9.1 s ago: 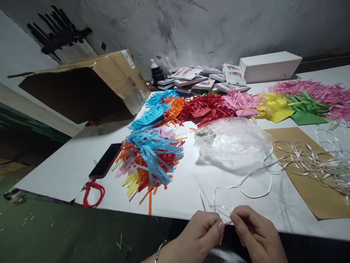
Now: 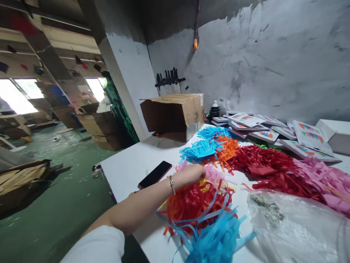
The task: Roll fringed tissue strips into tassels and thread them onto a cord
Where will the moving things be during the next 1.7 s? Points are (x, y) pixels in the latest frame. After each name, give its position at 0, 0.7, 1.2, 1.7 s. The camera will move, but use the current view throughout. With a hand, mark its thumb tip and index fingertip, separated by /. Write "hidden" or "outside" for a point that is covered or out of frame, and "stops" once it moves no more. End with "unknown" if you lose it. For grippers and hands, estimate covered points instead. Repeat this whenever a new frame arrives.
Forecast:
yellow tissue tassel: hidden (210, 193) outside outside
left hand: (208, 168)/(208, 165) (221, 223)/(235, 215) unknown

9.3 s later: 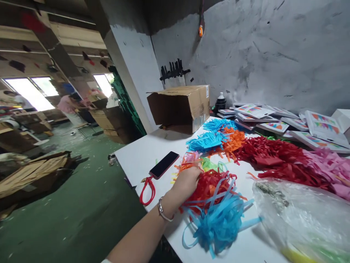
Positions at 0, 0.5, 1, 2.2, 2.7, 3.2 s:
red tissue tassel: (208, 186) (233, 219) outside outside outside outside

